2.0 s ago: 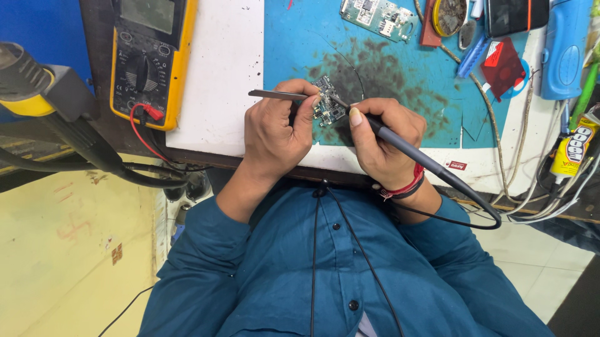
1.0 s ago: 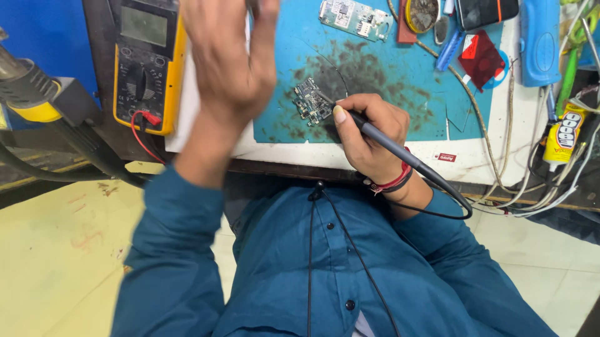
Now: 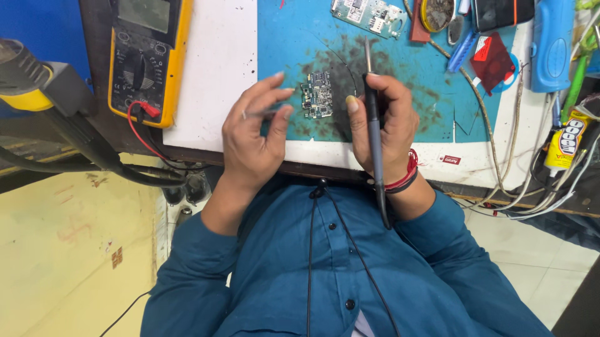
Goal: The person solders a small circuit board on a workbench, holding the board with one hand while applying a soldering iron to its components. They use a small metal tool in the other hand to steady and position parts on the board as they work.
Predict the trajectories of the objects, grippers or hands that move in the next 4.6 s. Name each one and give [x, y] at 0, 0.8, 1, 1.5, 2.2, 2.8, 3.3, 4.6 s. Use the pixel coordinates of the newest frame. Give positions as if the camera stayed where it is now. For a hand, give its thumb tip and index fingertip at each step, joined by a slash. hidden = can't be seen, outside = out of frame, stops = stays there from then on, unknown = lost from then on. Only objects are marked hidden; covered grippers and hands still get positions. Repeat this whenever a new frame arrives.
metal tweezers: [265, 112] [278, 96] stops
grey soldering iron: [374, 126] [389, 130] stops
left hand: [287, 105]/[286, 92] [312, 96]/[307, 92] stops
right hand: [352, 99]/[373, 78] [356, 106]/[362, 109] stops

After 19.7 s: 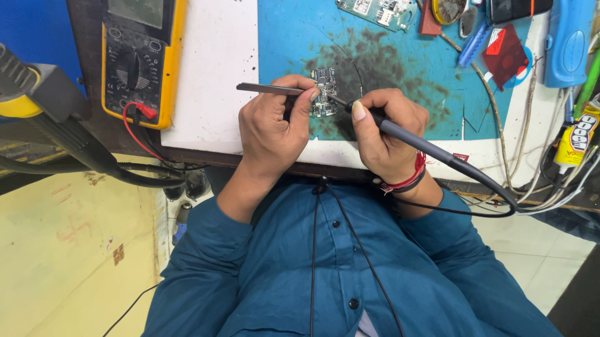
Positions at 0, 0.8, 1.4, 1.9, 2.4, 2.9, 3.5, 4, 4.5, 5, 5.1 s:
metal tweezers: [278, 90] [278, 89] [246, 86] [237, 90] [251, 89] [280, 86] stops
grey soldering iron: [394, 128] [390, 130] [373, 121] [354, 108] [367, 111] [390, 143] [387, 143] stops
left hand: [315, 88]/[310, 83] [315, 87]/[310, 83] [293, 84]/[286, 72] [284, 85]/[275, 69] [297, 86]/[291, 75] [316, 88]/[313, 85] stops
right hand: [356, 104]/[364, 107] [355, 103]/[362, 106] [346, 101]/[352, 80] [316, 111]/[346, 69] [335, 98]/[368, 65] [364, 116]/[368, 116] [355, 115]/[360, 118] stops

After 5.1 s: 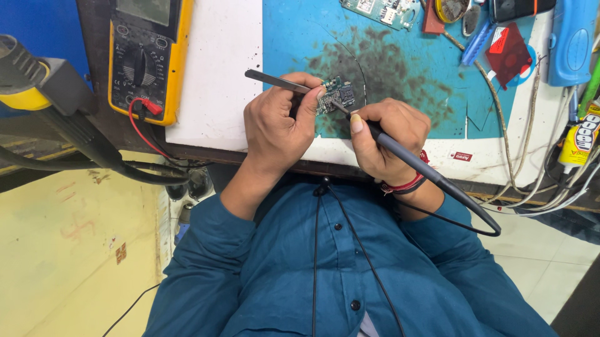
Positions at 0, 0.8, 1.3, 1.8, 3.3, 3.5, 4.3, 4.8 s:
grey soldering iron: [387, 141] [387, 142] [387, 142] [387, 143] [391, 141] [378, 143] [373, 129] [398, 136]
right hand: [355, 114]/[361, 119] [355, 115]/[361, 120] [355, 115]/[360, 119] [356, 115]/[361, 120] [361, 111]/[364, 107] [350, 108]/[350, 98] [349, 106]/[374, 82] [363, 110]/[366, 110]

